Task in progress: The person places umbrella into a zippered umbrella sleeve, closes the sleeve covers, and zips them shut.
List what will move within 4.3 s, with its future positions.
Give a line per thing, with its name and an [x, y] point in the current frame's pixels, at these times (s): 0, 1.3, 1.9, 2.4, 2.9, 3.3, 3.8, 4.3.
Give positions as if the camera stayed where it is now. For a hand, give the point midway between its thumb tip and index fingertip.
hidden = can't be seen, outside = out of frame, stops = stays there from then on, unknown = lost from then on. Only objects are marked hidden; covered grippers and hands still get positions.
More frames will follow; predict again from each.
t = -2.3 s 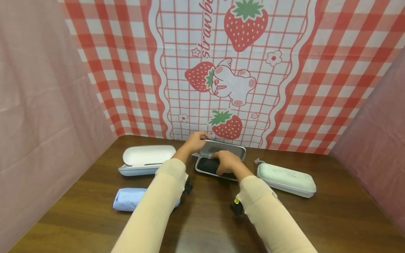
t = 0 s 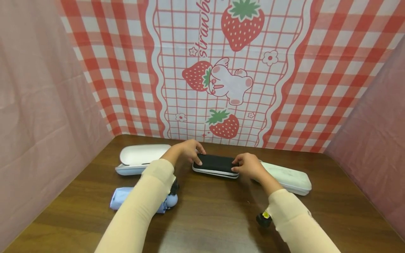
right hand: [235, 166] [233, 164] [226, 153] [222, 154] [223, 155] [228, 157] [237, 160] [243, 161]

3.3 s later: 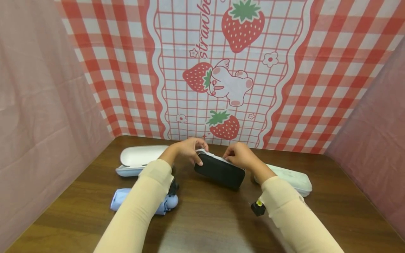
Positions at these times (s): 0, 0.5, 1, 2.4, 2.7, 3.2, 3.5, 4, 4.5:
left hand: [208, 158] [206, 159] [203, 159] [209, 161] [216, 165] stops
right hand: [229, 158] [238, 161] [243, 162] [244, 165] [245, 166] [247, 169] [249, 172] [248, 172] [241, 176]

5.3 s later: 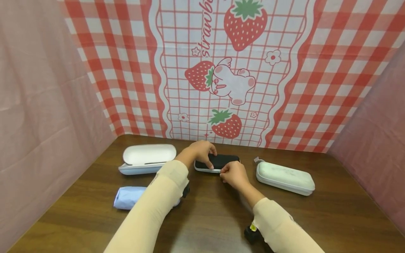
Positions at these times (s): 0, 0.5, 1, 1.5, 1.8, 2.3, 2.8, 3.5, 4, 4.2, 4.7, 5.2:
left hand: [218, 161] [217, 161] [216, 161] [213, 169] [220, 173] [221, 170] [221, 170] [218, 170] [206, 168] [205, 168] [203, 166] [199, 165]
right hand: [224, 174] [233, 167] stops

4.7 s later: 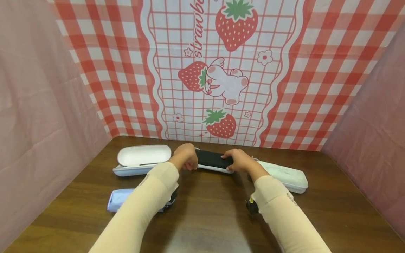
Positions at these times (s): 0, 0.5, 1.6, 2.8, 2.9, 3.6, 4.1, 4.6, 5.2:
left hand: [197, 166] [194, 165] [190, 153] [201, 150] [200, 150] [196, 153] [191, 147] [180, 148] [153, 150]
right hand: [228, 163] [228, 163] [228, 163] [228, 164] [228, 164] [228, 166] [224, 167] [217, 171] [198, 177]

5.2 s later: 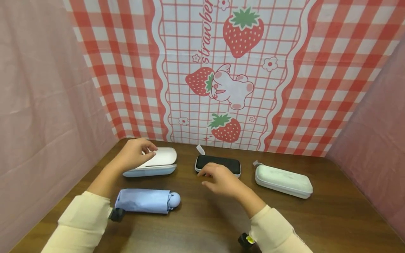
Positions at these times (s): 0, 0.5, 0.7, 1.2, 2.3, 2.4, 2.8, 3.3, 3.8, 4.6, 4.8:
light blue folded umbrella: [147, 201] [147, 201] [147, 201] [147, 199] [158, 197] [163, 193] [168, 169] [160, 171] [151, 175] stops
left hand: [160, 152] [138, 151] [132, 153] [132, 150] [133, 151] [132, 151] [131, 150] [135, 152] stops
right hand: [204, 179] [176, 193] [166, 197] [158, 200] [174, 195] [178, 190] [182, 169] [173, 169] [165, 173] [169, 170] [176, 166]

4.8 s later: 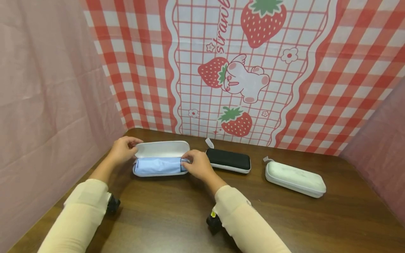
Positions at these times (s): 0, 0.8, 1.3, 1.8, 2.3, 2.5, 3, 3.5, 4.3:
light blue zippered case: [162, 159] [162, 162] [161, 166] [160, 168] [159, 170] [159, 170] [159, 172] [164, 171] [167, 169]
left hand: [143, 146] [149, 150] [151, 162] [150, 164] [150, 164] [150, 166] [148, 168] [150, 165] [154, 162]
right hand: [186, 160] [190, 149] [186, 162] [181, 163] [181, 165] [181, 166] [181, 169] [176, 158] [169, 156]

